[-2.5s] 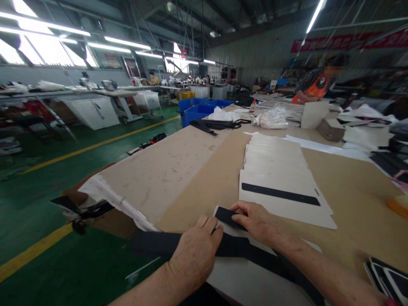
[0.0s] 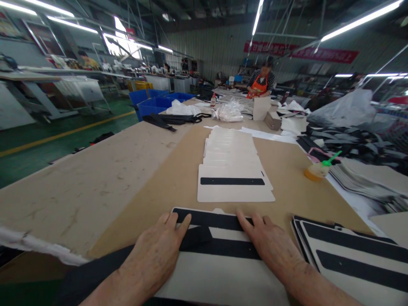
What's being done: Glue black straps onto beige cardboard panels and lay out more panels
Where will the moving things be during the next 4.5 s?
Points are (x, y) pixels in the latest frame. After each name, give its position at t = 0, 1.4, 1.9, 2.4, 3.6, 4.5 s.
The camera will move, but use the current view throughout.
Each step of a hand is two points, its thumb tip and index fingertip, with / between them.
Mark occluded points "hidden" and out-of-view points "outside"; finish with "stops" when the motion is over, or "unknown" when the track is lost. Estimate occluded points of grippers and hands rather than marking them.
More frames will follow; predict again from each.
bunch of black straps: (121, 262) hidden hidden (133, 215) (91, 286) (196, 267)
beige cardboard panel: (220, 268) (210, 234) (374, 275) (315, 235) stops
beige cardboard panel: (233, 184) (233, 184) (233, 184) (235, 186) (224, 235) (219, 251)
right hand: (262, 230)/(237, 214) (216, 280)/(213, 258) outside (357, 271)/(359, 287) (261, 270)/(263, 246) (220, 267)/(212, 252)

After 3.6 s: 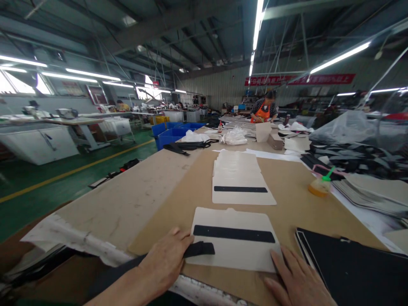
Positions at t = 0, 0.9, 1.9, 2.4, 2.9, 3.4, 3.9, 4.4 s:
bunch of black straps: (137, 265) (209, 251) (147, 253) (148, 254) (147, 254) (150, 253) (149, 250) (148, 248)
beige cardboard panel: (233, 241) (229, 254) stops
black strap: hidden (215, 220) (247, 222) (237, 237) (236, 237) (228, 225) stops
left hand: (182, 254)/(194, 245) (236, 242)/(229, 255) (183, 243)/(196, 240) (184, 246)/(194, 237) (187, 245)/(194, 237) (184, 246)/(195, 238) (179, 247)/(195, 234) (181, 238)/(198, 222)
right hand: (268, 277)/(271, 256) (225, 244)/(220, 239) (226, 208)/(228, 208) (207, 218)/(206, 220) (205, 218)/(204, 220) (260, 225)/(261, 226) (260, 224)/(261, 222) (261, 223)/(258, 222)

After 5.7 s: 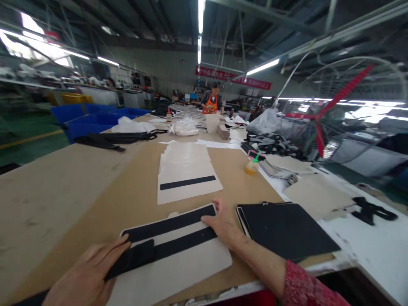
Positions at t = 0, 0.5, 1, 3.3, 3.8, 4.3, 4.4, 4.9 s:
bunch of black straps: (124, 261) (114, 249) (103, 236) hidden hidden (152, 302) outside (44, 304)
beige cardboard panel: (173, 255) (281, 229) (231, 227) stops
black strap: (171, 224) (270, 204) (268, 214) stops
beige cardboard panel: (189, 185) (189, 185) (189, 185) (172, 248) stops
black strap: hidden hidden hidden hidden hidden (224, 201) (224, 202) (185, 221)
right hand: (204, 219)/(211, 202) (302, 203)/(298, 191) (217, 188)/(216, 183) unknown

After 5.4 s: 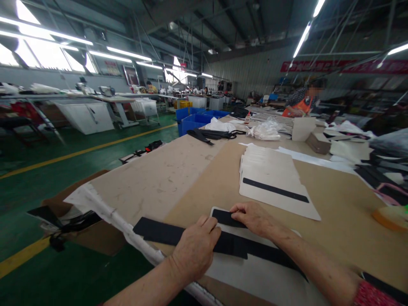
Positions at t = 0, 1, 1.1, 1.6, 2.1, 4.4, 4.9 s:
beige cardboard panel: (255, 263) (255, 263) (255, 263) (255, 263) (255, 263) outside outside
black strap: (261, 231) (252, 223) (254, 225) (253, 224) (247, 223) hidden hidden
left hand: (211, 242)/(220, 235) (205, 240)/(219, 232) (204, 240)/(219, 232) (203, 240)/(218, 231) (212, 230)/(230, 215) unknown
right hand: (234, 217)/(230, 219) (299, 237)/(298, 234) (297, 238)/(298, 236) (294, 235)/(295, 233) (296, 241)/(272, 226) outside unknown

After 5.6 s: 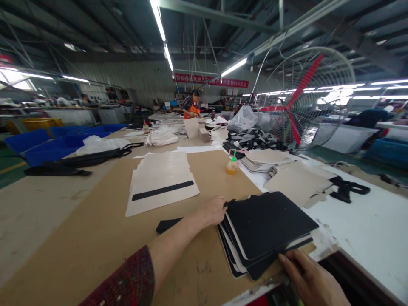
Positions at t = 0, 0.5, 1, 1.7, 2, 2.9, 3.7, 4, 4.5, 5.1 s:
bunch of black straps: (171, 225) (169, 222) (141, 216) outside outside outside outside outside outside outside
beige cardboard panel: (269, 224) (269, 223) (247, 220) stops
beige cardboard panel: (163, 194) (163, 194) (163, 194) (156, 227) (125, 286) (133, 286) stops
left hand: (229, 208)/(228, 209) (229, 210)/(232, 212) (127, 226)/(136, 225) (87, 273)/(115, 254) outside (61, 282)/(112, 300) (76, 288)/(112, 287) (45, 303)/(107, 292) (61, 293)/(104, 285) (56, 297)/(104, 283)
right hand: (281, 258)/(286, 269) (289, 247)/(289, 254) (239, 210)/(249, 228) (189, 234)/(191, 226) (178, 281)/(177, 268) (117, 249)/(129, 255) (100, 256)/(109, 277) (87, 269)/(94, 251) (79, 277)/(97, 240) (78, 271)/(96, 250)

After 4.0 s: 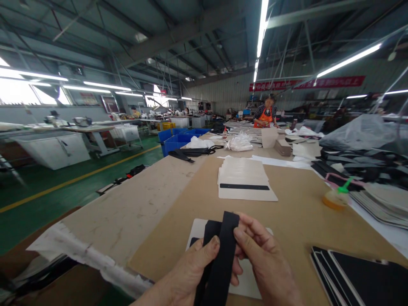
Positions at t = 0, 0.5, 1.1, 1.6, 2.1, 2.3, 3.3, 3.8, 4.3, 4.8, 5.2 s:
bunch of black straps: (209, 255) (209, 252) (208, 250) (214, 255) (207, 252) (211, 248) (117, 253) (161, 263) (174, 272) (152, 235) (152, 250)
black strap: (223, 259) (223, 255) (221, 254) (229, 259) (221, 255) (227, 256) (295, 218) (242, 232) (238, 255) (262, 223) (247, 237)
left hand: (220, 237)/(237, 254) (218, 235)/(230, 246) (217, 236)/(233, 246) (230, 248)/(237, 248) (222, 240)/(235, 257) (234, 251)/(237, 244) (127, 224)/(138, 206) (175, 242)/(188, 226) (198, 244)/(213, 251) (170, 247)/(172, 235) (188, 249)/(202, 237)
right hand: (237, 230)/(229, 219) (234, 233)/(233, 212) (238, 229)/(234, 220) (228, 233)/(228, 224) (235, 222)/(238, 216) (235, 224)/(242, 215) (280, 186)/(282, 189) (225, 202)/(229, 216) (215, 244)/(213, 247) (237, 202)/(241, 209) (215, 222)/(213, 224)

